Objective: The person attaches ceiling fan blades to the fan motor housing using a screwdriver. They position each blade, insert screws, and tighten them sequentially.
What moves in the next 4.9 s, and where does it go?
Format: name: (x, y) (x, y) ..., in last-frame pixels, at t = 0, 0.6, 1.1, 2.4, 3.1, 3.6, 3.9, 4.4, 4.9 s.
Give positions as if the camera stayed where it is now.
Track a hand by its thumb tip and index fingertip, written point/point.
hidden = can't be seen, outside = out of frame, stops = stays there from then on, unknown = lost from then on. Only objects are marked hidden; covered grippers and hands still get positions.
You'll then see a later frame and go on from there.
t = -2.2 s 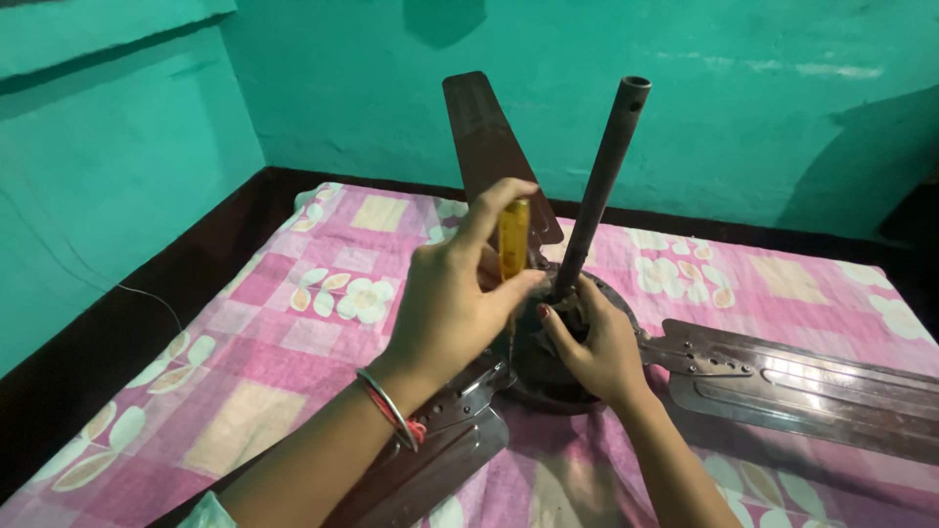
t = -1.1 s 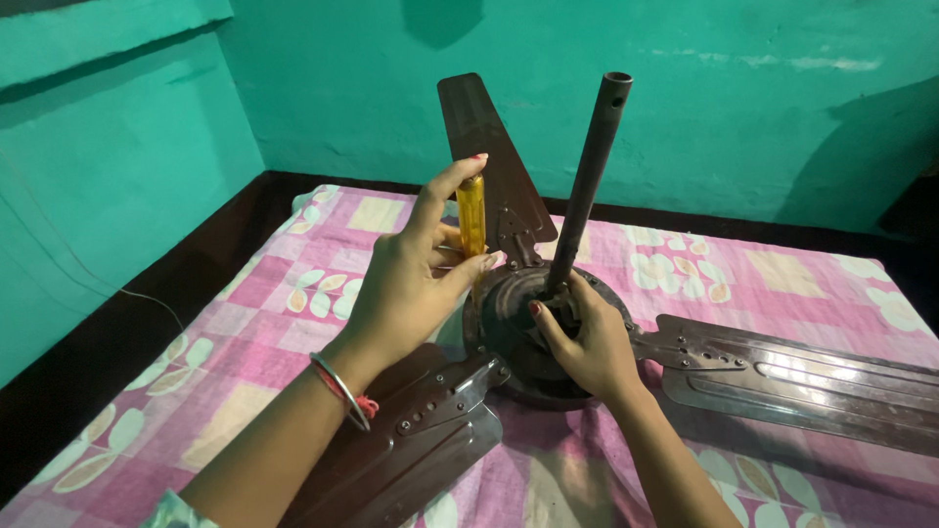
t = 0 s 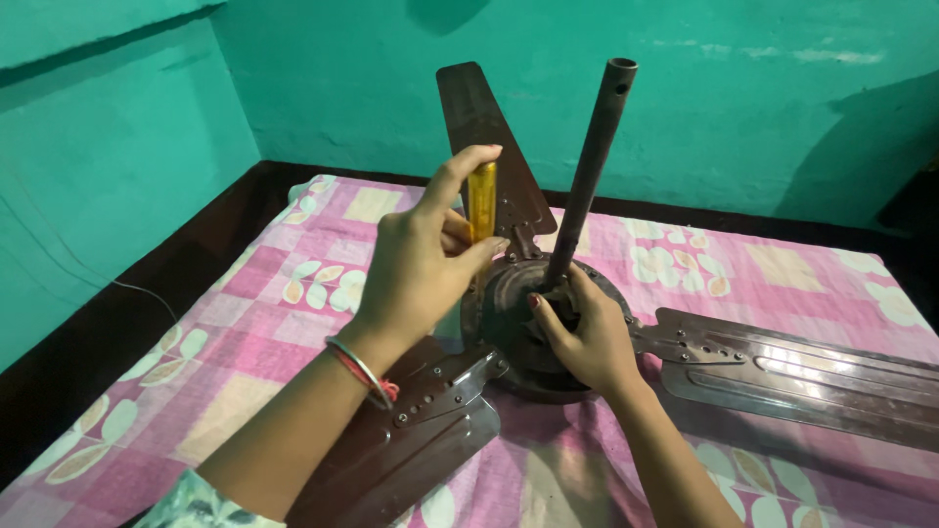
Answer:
yellow-handled screwdriver: (481, 235) (466, 215) (460, 192) (468, 182) (501, 165) (499, 158) (494, 157) (514, 150) (507, 154)
left hand: (508, 246)/(491, 147) (493, 228)/(457, 120) (478, 201)/(452, 105) (489, 192)/(477, 105) (521, 174)/(501, 85) (522, 162)/(501, 80) (516, 161)/(493, 80) (526, 162)/(513, 80) (534, 157)/(510, 73)

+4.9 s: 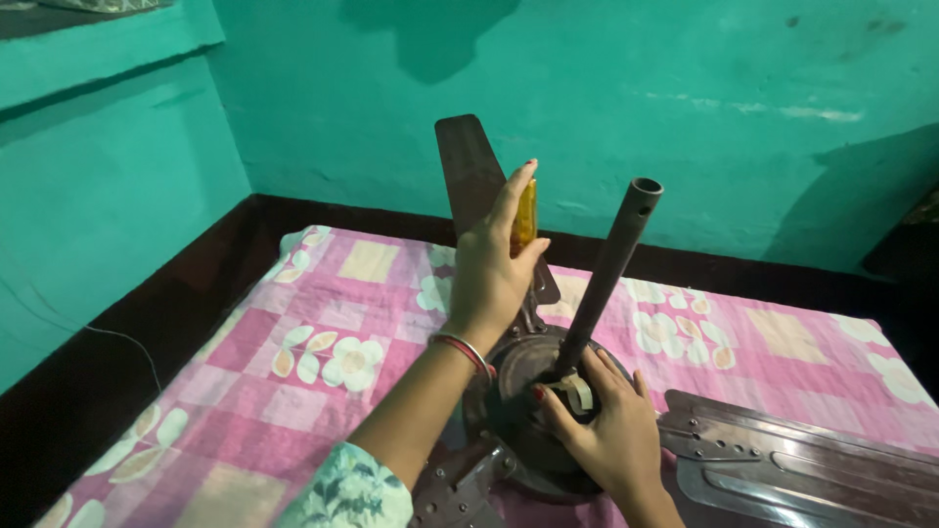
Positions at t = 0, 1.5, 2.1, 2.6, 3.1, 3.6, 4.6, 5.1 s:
yellow-handled screwdriver: (524, 239) (564, 240) (562, 235) (570, 239) (602, 266) (605, 264) (561, 266) (431, 406)
left hand: (551, 240)/(531, 160) (583, 244)/(576, 169) (584, 241)/(581, 160) (592, 246)/(593, 167) (633, 274)/(614, 190) (632, 275)/(620, 188) (590, 263)/(549, 191) (416, 445)/(331, 412)
right hand: (545, 396)/(570, 356) (545, 423)/(606, 340) (550, 423)/(607, 343) (557, 430)/(609, 346) (559, 438)/(608, 346) (558, 437)/(608, 348) (563, 439)/(612, 349) (603, 430)/(639, 376)

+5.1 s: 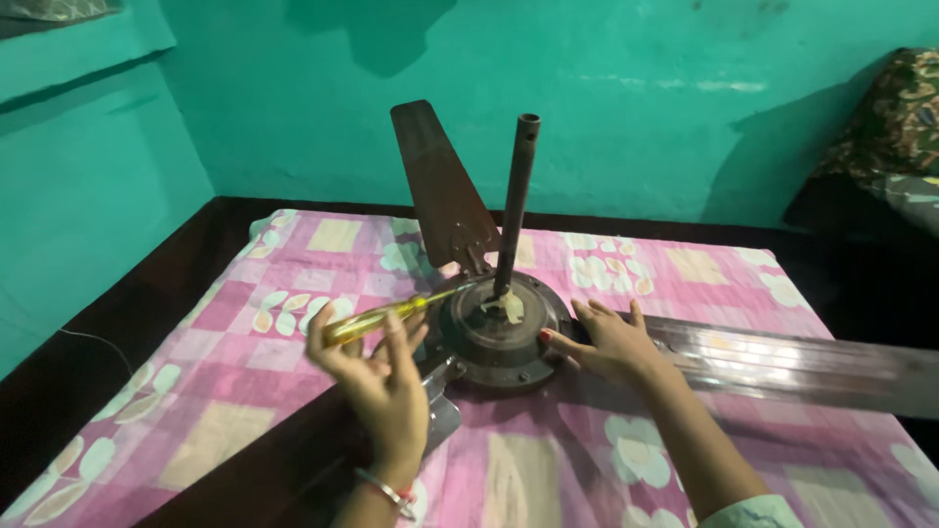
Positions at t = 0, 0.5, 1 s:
yellow-handled screwdriver: (403, 309) (567, 512) (564, 514)
brown three-blade ceiling fan: (500, 323) (508, 329) (510, 350)
left hand: (392, 319)/(328, 301) (529, 526)/(521, 499) (413, 434)/(411, 370)
right hand: (546, 340)/(577, 303) (567, 371)/(590, 328) (577, 418)/(603, 359)

